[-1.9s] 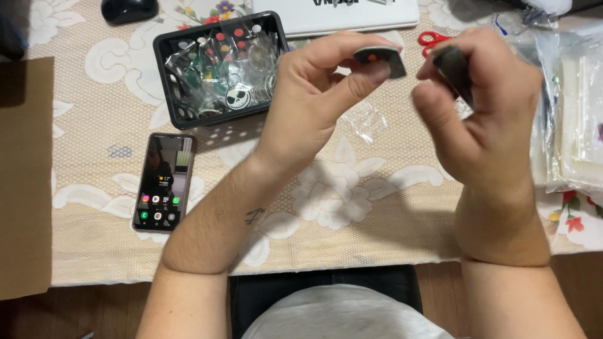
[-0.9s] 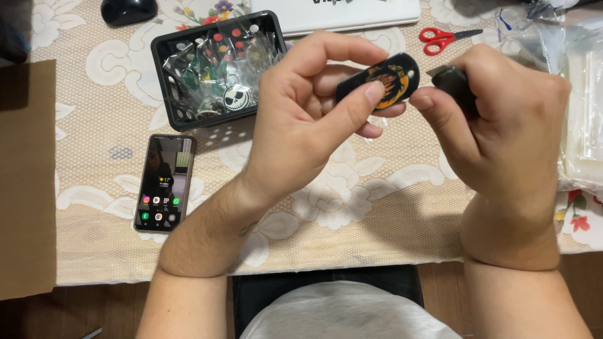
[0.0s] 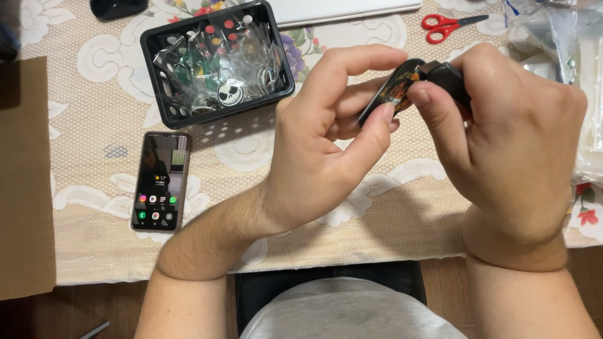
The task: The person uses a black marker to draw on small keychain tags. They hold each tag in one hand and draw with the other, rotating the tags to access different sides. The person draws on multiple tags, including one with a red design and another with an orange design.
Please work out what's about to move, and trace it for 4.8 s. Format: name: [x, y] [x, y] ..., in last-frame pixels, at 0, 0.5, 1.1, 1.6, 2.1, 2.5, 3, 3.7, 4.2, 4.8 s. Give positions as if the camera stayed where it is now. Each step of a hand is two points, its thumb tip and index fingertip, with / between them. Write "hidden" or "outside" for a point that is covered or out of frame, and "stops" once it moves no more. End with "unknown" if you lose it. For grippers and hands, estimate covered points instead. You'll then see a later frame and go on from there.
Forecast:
black dog tag with orange cartoon design: [391, 91] [392, 92] [392, 92] [403, 92] [402, 95] [400, 104] stops
black utility knife: [450, 81] [450, 83] [452, 85] [487, 79] [493, 86] [488, 99] [483, 99] stops
left hand: [392, 110]/[395, 59] [393, 111]/[397, 62] [393, 112]/[397, 59] [406, 138]/[413, 53] [408, 134]/[423, 60] [401, 132]/[419, 65] stops
right hand: [420, 83]/[467, 101] [422, 83]/[467, 104] [419, 87]/[476, 108] [427, 114]/[486, 96] [433, 125]/[485, 95] [428, 121]/[489, 105] [428, 123]/[488, 109] [429, 123]/[487, 107] [429, 122]/[491, 109] [428, 120]/[497, 119]

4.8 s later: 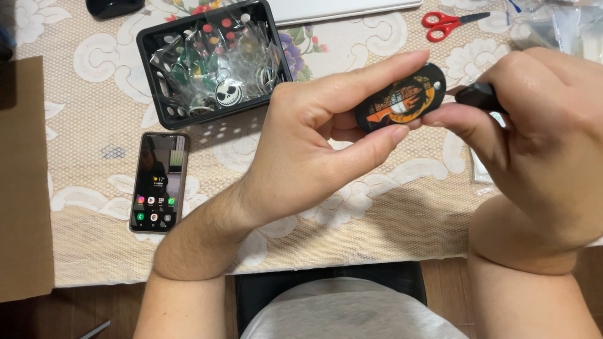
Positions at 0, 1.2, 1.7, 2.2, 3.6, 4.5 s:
black dog tag with orange cartoon design: [400, 99] [400, 101] [399, 99] [401, 102] [397, 95] [393, 89]
black utility knife: [483, 97] [479, 97] [483, 94] [480, 90] [475, 88] [466, 110]
left hand: [405, 131]/[418, 58] [400, 132]/[416, 61] [399, 129]/[414, 59] [405, 130]/[421, 64] [390, 114]/[407, 60] [386, 106]/[402, 52]
right hand: [429, 117]/[499, 115] [427, 115]/[502, 115] [426, 115]/[495, 107] [445, 92]/[499, 108] [434, 106]/[497, 99] [426, 112]/[491, 116]

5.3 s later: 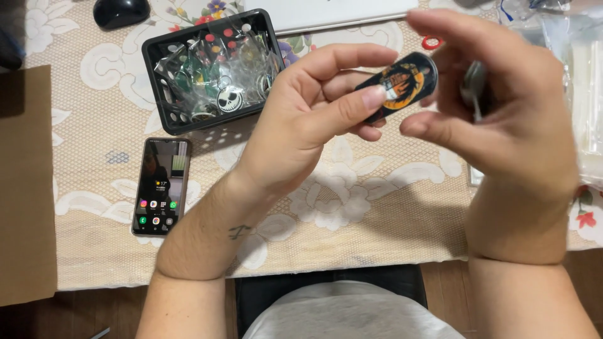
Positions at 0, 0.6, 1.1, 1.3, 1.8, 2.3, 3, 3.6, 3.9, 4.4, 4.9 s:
black dog tag with orange cartoon design: [397, 88] [407, 81] [391, 73] [391, 76] [393, 82] [393, 84] [395, 87] stops
black utility knife: [474, 87] [500, 62] [477, 45] [467, 66] [452, 61] [448, 65] [453, 66] [448, 69] [452, 67] [456, 66] [452, 68]
left hand: [382, 98]/[391, 60] [387, 105]/[395, 64] [375, 105]/[399, 31] [374, 108]/[405, 35] [381, 116]/[408, 38] [383, 118]/[408, 44] [386, 123]/[409, 48] [386, 124]/[411, 51] stops
right hand: [399, 120]/[419, 27] [417, 72]/[437, 32] [469, 59]/[486, 29] [448, 60]/[464, 38] [454, 67]/[461, 35] [455, 67]/[458, 37] [459, 65]/[461, 37] [458, 69]/[461, 41] stops

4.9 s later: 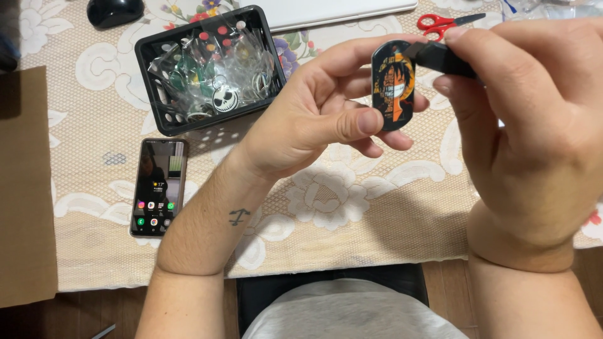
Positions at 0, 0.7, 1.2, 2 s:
black utility knife: [449, 60] [448, 65] [447, 66] [490, 70]
right hand: [457, 62]/[460, 31] [456, 68]/[458, 36] [456, 67]/[457, 34] [468, 72]/[479, 36]

